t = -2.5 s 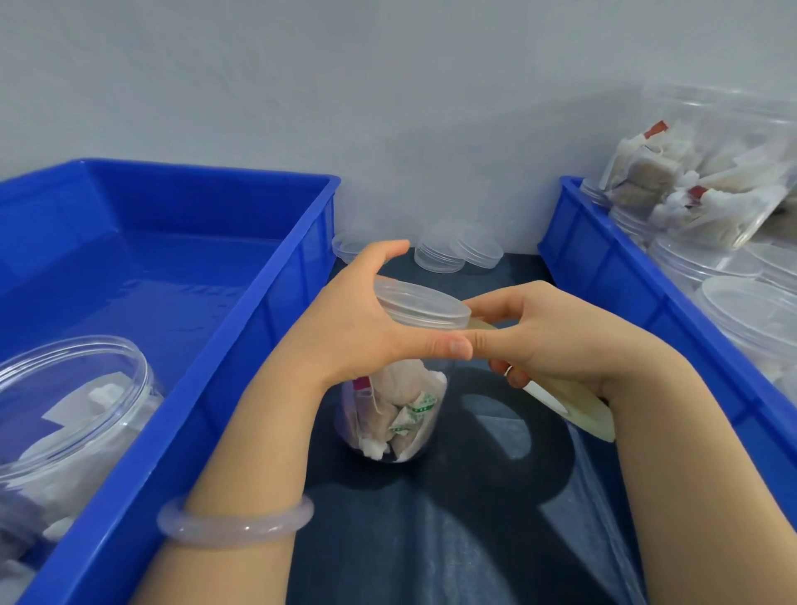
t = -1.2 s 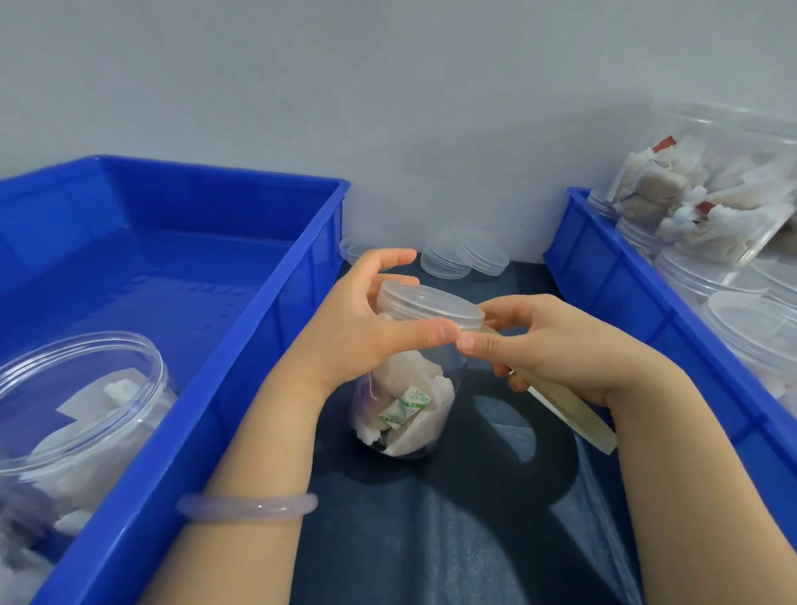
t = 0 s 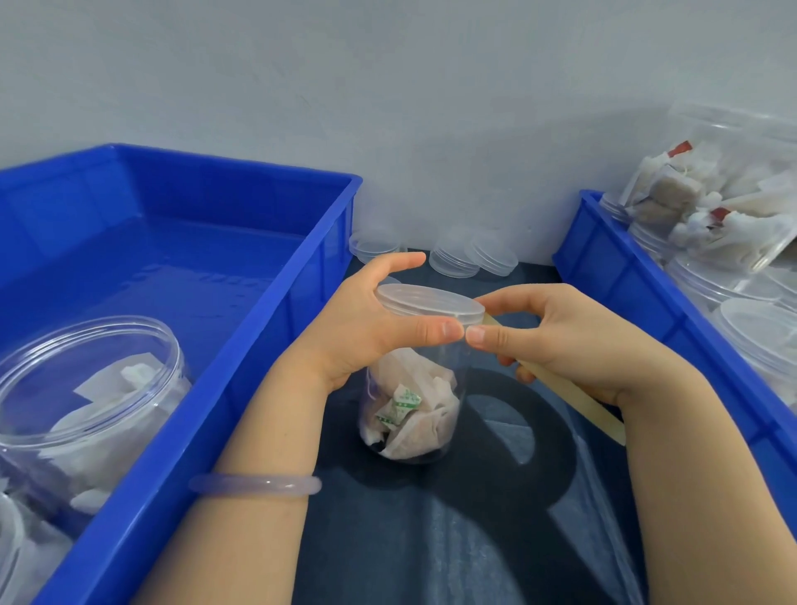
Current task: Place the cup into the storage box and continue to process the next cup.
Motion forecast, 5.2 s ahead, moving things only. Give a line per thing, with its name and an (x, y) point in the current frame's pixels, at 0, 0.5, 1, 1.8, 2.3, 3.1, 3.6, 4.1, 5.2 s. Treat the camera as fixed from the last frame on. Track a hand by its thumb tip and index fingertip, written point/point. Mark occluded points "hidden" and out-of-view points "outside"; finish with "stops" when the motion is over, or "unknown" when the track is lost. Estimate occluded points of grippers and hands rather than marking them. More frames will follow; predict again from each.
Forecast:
clear lidded jar of tea bags with a green-printed packet: (416, 377) (419, 375) (413, 379) (415, 379) (418, 370) (420, 371) (412, 368) (416, 378) (410, 356)
roll of yellowish clear tape: (557, 383) (556, 387) (559, 391) (546, 382) (560, 386) (536, 384) (518, 388) (524, 399) (517, 335)
left hand: (458, 335)/(436, 256) (477, 335)/(426, 243) (459, 346)/(430, 250) (454, 335)/(427, 256) (484, 343)/(440, 235) (491, 353)/(453, 297) (458, 339)/(444, 253) (442, 359)/(458, 299) (444, 316)/(446, 287)
right hand: (474, 337)/(450, 314) (458, 331)/(450, 319) (466, 362)/(443, 320) (460, 331)/(455, 309) (474, 362)/(450, 321) (461, 358)/(447, 296) (452, 371)/(454, 283) (453, 369)/(457, 311) (457, 351)/(438, 345)

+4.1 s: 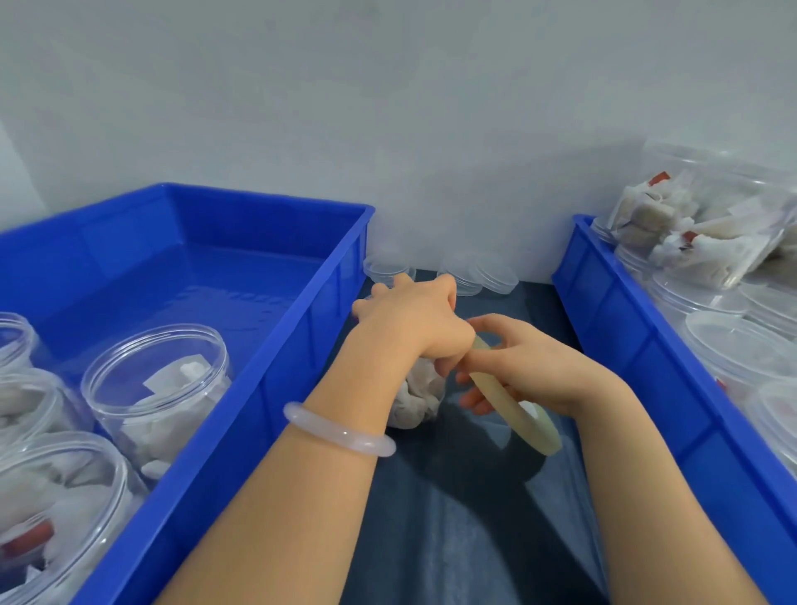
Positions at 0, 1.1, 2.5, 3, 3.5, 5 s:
clear lidded jar of tea bags with a green-printed packet: (417, 380) (413, 363) (415, 361) (416, 363) (421, 358) (415, 341)
roll of yellowish clear tape: (511, 399) (503, 342) (543, 348) (556, 352) (568, 362) (511, 399)
left hand: (439, 363)/(453, 313) (442, 328)/(444, 303) (453, 348)/(457, 311) (458, 353)/(458, 312) (466, 350)/(459, 307) (459, 338)/(447, 297)
right hand: (447, 371)/(454, 323) (451, 357)/(435, 352) (458, 359)/(466, 359) (461, 357)/(484, 365) (467, 352)/(472, 331) (441, 399)/(448, 367)

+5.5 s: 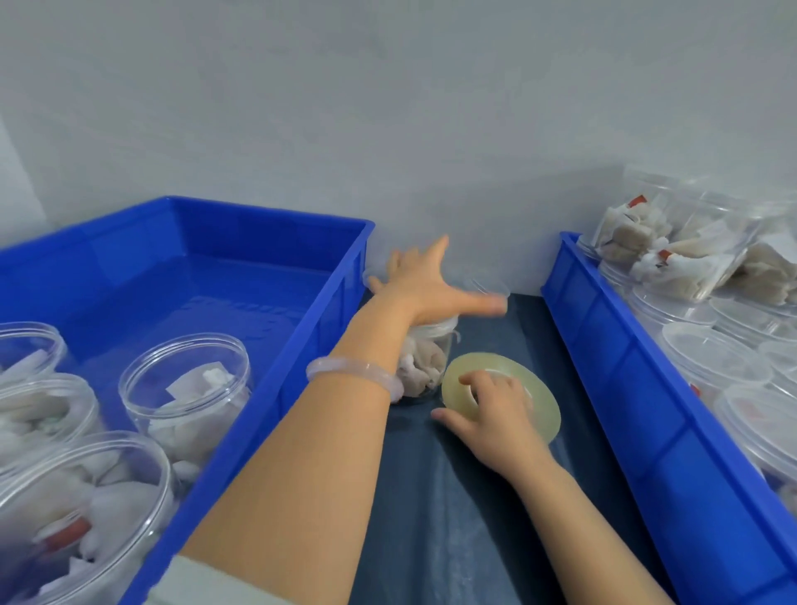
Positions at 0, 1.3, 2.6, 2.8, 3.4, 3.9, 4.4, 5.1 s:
clear lidded jar of tea bags with a green-printed packet: (421, 349) (416, 337) (416, 341) (412, 341) (423, 361) (440, 339) (451, 356) (456, 361)
left hand: (502, 301)/(448, 241) (409, 300)/(397, 289) (422, 289)/(398, 266) (385, 263)/(392, 267) (439, 255)/(452, 284) (410, 227)/(438, 259) (441, 240)/(448, 266) (440, 273)/(450, 281)
right hand: (432, 407)/(459, 375) (442, 364)/(444, 361) (457, 323)/(453, 318) (492, 307)/(483, 296) (468, 282)/(452, 281) (516, 261)/(474, 267) (489, 277)/(455, 293) (468, 275)/(445, 277)

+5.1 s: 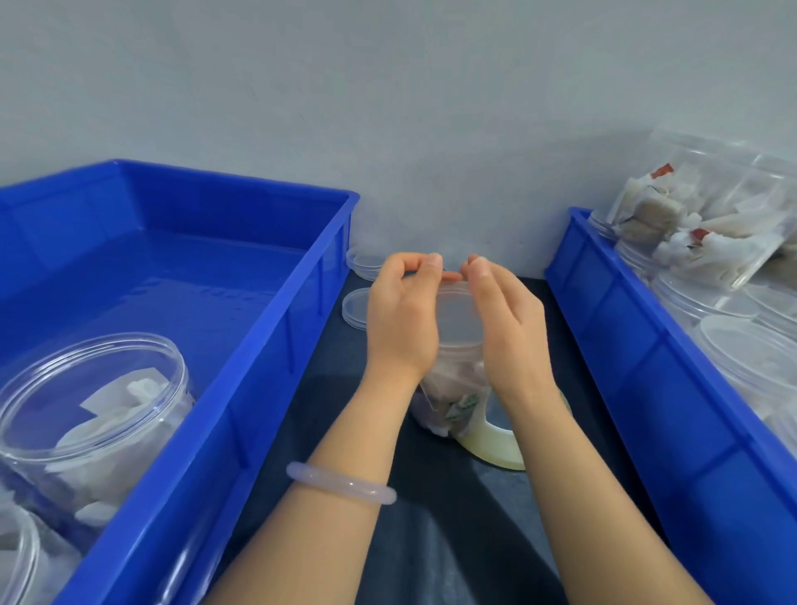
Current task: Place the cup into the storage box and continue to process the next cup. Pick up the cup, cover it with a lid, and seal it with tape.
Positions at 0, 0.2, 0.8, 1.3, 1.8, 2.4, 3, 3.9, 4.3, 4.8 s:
clear lidded jar of tea bags with a green-printed packet: (455, 362) (461, 363) (466, 357) (459, 357) (565, 257) outside outside outside stops
left hand: (435, 253)/(448, 263) (466, 256)/(471, 254) (458, 256)/(466, 256) (431, 291)/(447, 273) (506, 139)/(563, 183) outside (785, 301)/(793, 228) (726, 272)/(765, 221) (419, 234)/(435, 177) (146, 340)/(196, 315)
right hand: (472, 257)/(443, 258) (505, 282)/(470, 268) (510, 283)/(481, 304) (499, 301)/(468, 304) (650, 186)/(620, 227) outside outside outside/(792, 197) (457, 200)/(437, 184) (173, 313)/(160, 326)

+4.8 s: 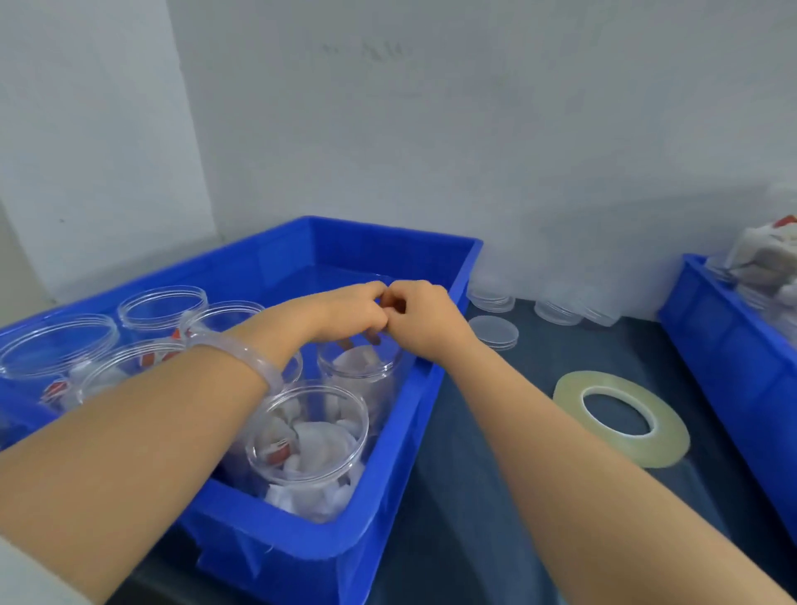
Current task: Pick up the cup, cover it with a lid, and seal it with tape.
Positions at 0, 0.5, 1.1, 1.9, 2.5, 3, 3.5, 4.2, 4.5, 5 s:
clear plastic jar of white tea bags: (361, 378) (362, 369) (539, 306) (554, 389) (546, 359) (542, 363) stops
clear round plastic lid: (493, 332) (493, 332) (493, 332) (493, 332) (530, 320) (562, 311) (543, 315) (549, 321) (545, 323) (541, 329)
left hand: (371, 328)/(394, 317) (360, 323)/(390, 326) (550, 209)/(563, 215) (555, 318)/(546, 310) (523, 311)/(531, 302) (514, 319)/(532, 324) (511, 318)/(536, 319) (506, 313)/(532, 314) stops
right hand: (389, 312)/(381, 320) (378, 316)/(381, 327) (573, 251)/(552, 242) (585, 306)/(549, 345) unknown

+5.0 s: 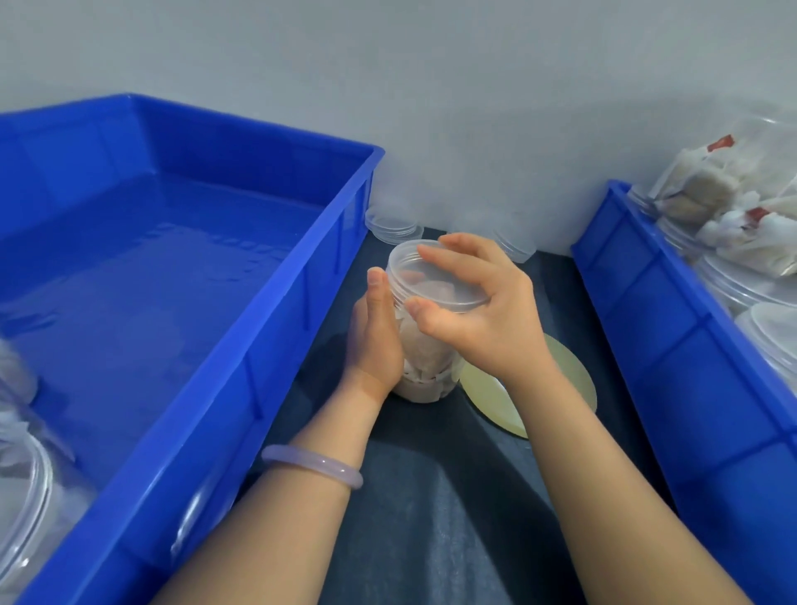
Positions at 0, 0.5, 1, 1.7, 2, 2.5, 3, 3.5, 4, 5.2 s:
clear round plastic lid: (438, 273) (438, 273) (451, 271) (436, 280) (436, 278) (438, 277) (447, 280) (442, 277) (443, 281) (456, 275)
left hand: (378, 256)/(430, 256) (369, 265)/(429, 273) (377, 257)/(436, 264) (366, 269)/(423, 289) (366, 267)/(423, 284) (375, 258)/(431, 272) (375, 253)/(438, 276) (369, 257)/(435, 275) (369, 259)/(436, 273) (399, 244)/(460, 278)
right hand: (404, 301)/(412, 248) (397, 301)/(417, 251) (418, 294)/(422, 242) (397, 310)/(413, 256) (395, 303)/(416, 252) (391, 308)/(416, 243) (414, 305)/(426, 215) (417, 309)/(437, 238) (397, 301)/(424, 220) (395, 281)/(442, 228)

